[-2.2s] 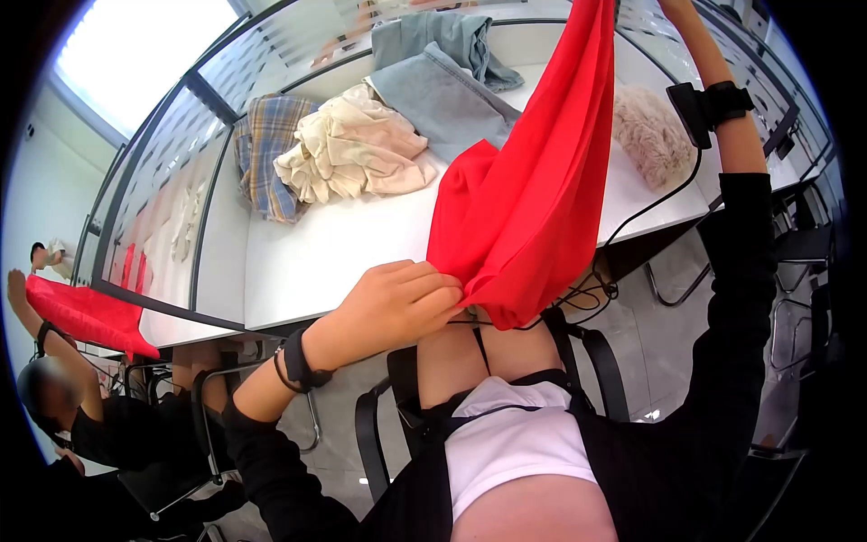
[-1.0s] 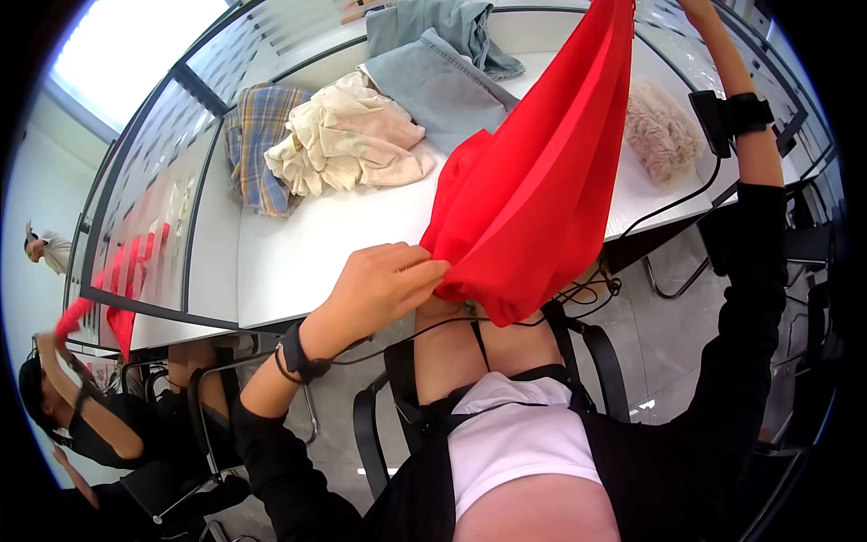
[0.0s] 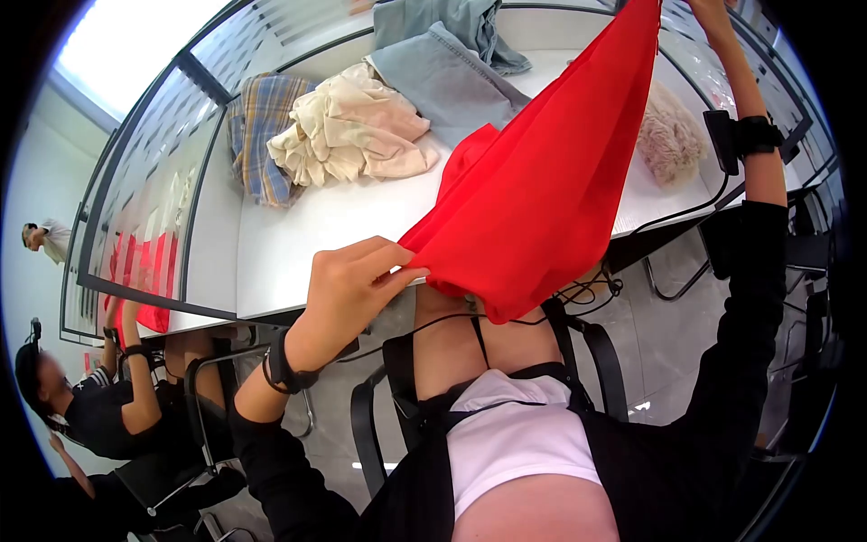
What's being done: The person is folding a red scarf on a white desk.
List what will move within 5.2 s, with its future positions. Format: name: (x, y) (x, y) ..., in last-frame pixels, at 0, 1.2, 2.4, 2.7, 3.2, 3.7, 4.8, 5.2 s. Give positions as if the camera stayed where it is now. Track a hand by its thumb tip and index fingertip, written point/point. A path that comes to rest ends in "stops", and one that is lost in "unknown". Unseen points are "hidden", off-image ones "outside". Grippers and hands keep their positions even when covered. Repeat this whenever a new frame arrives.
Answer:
red fringed scarf: (542, 201) (543, 201) (509, 141) (525, 151) (515, 173) (508, 204) (511, 194) (515, 190)
left hand: (418, 272)/(407, 262) (456, 333)/(472, 327) (262, 187)/(256, 170) (267, 175)/(260, 147) (289, 208)/(285, 199) (300, 258)/(311, 245) (341, 205)/(334, 202) (319, 188)/(317, 185)
right hand: outside outside (679, 21)/(679, 21) (688, 38)/(690, 37) (685, 67)/(675, 60) (674, 61)/(671, 60) (676, 67)/(671, 65) (673, 68)/(673, 69)

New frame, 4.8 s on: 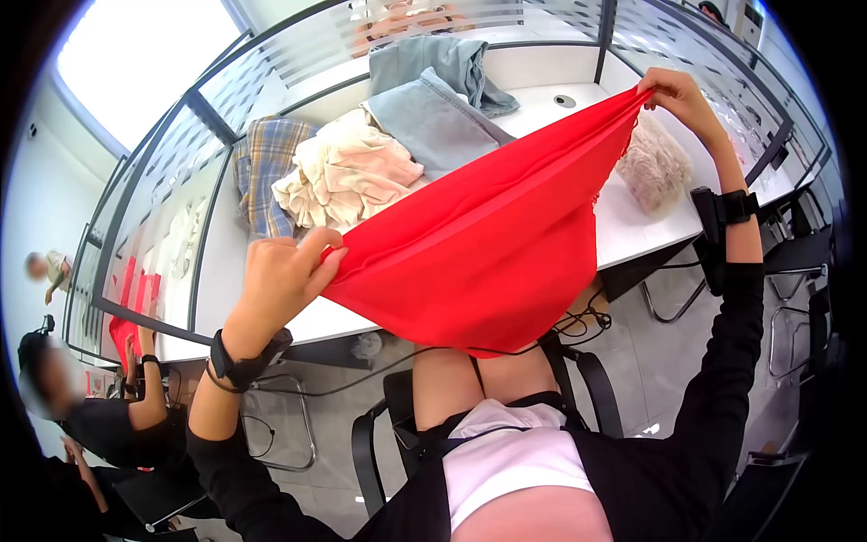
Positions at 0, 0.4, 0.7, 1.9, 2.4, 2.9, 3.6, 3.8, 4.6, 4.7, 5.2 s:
red fringed scarf: (490, 237) (494, 233) (498, 235) hidden hidden hidden (381, 38) (316, 6) (466, 298) (465, 300) (467, 327)
left hand: (340, 250)/(333, 248) (320, 235)/(319, 233) (329, 264)/(338, 266) unknown

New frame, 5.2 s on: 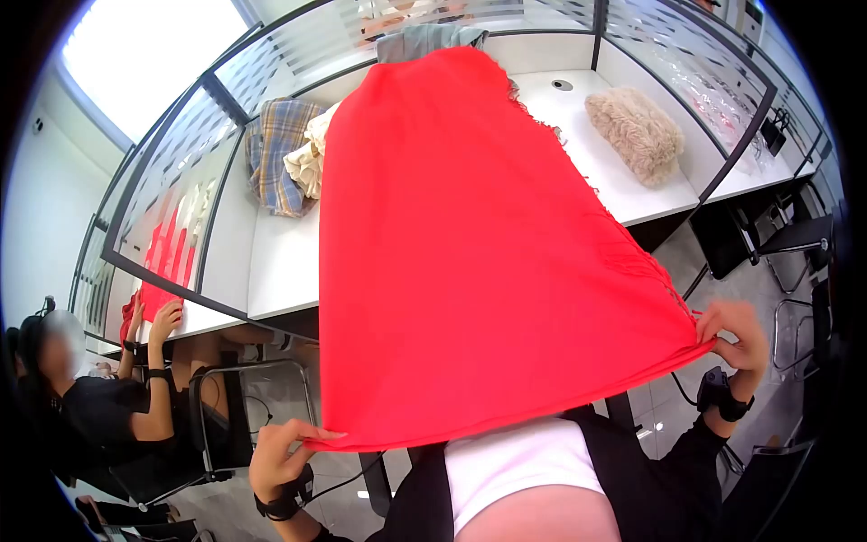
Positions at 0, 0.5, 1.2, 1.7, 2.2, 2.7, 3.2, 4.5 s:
red fringed scarf: (467, 257) (479, 303) (478, 276) (461, 179) (475, 188) (474, 189) (466, 182) (393, 61)
left hand: (315, 443)/(315, 439) (306, 491)/(303, 497) (270, 412)/(265, 412) (302, 212)/(297, 203) (350, 180)/(346, 172) (361, 172)/(359, 164) (330, 167)/(324, 159) (182, 37)/(180, 24)
right hand: (708, 349)/(711, 339) (751, 364)/(756, 374) (751, 279)/(756, 280) (626, 100)/(620, 84) (536, 97)/(532, 93) (510, 120)/(506, 116) (540, 94)/(540, 89) outside

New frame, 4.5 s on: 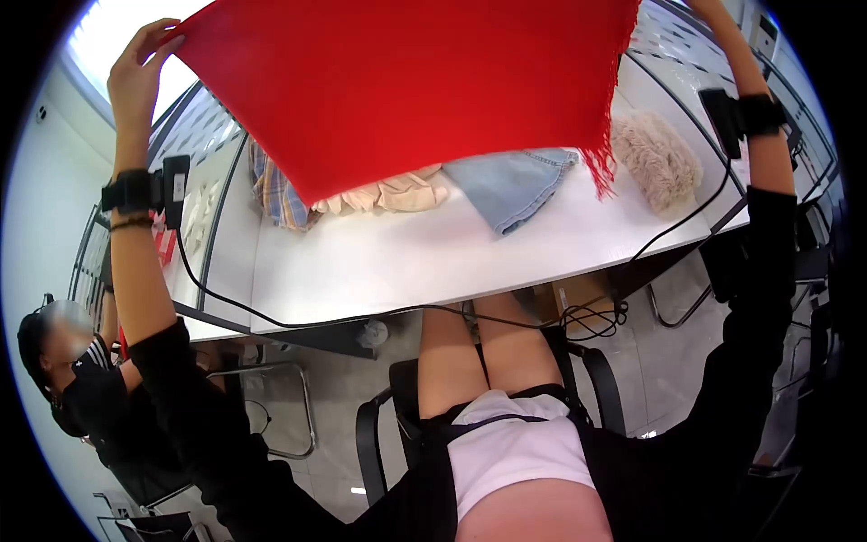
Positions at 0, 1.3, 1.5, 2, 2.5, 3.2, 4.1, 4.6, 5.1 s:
red fringed scarf: (413, 81) (472, 258) (470, 258) (455, 268) (437, 271) (405, 280) (377, 230) hidden hidden
left hand: (174, 43)/(173, 28) (342, 375)/(347, 368) (348, 378)/(351, 369) (359, 381)/(347, 361) (360, 376)/(358, 368) (358, 378)/(353, 369) (260, 342)/(249, 327) unknown
right hand: outside (635, 294)/(632, 289) (633, 294)/(630, 289) (605, 305)/(600, 293) (385, 203)/(380, 205) (343, 229)/(333, 232) (355, 46)/(349, 41) unknown

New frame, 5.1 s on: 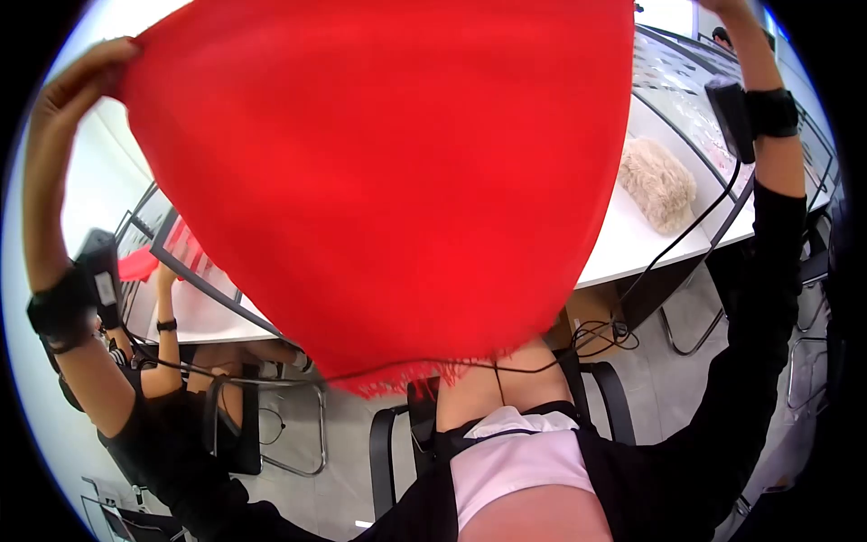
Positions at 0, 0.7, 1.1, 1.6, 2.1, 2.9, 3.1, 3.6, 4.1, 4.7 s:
red fringed scarf: hidden (420, 211) (423, 181) (458, 162) (464, 174) (479, 225) (478, 222) (456, 168) (430, 167) (473, 265)

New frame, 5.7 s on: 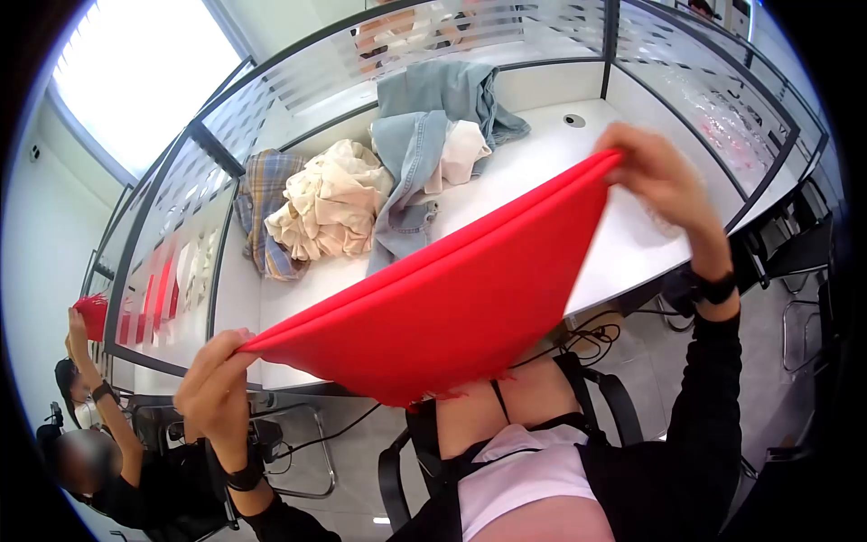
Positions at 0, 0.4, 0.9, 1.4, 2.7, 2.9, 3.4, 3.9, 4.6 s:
red fringed scarf: (454, 305) (514, 226) (518, 198) (542, 218) (530, 252) (526, 245) (537, 244) (534, 247) (526, 245)
left hand: (243, 358)/(242, 350) (372, 126)/(384, 120) (404, 82)/(414, 78) (424, 161)/(433, 155) (494, 225)/(481, 196) (475, 226)/(464, 198) (475, 261)/(456, 224) (457, 285)/(440, 266) (440, 280)/(442, 262)
right hand: (604, 174)/(604, 167) (594, 86)/(592, 84) (569, 69)/(568, 68) (633, 143)/(627, 132) (530, 216)/(526, 190) (570, 204)/(567, 180) (593, 205)/(590, 182) (573, 266)/(574, 248) (453, 312)/(449, 295)

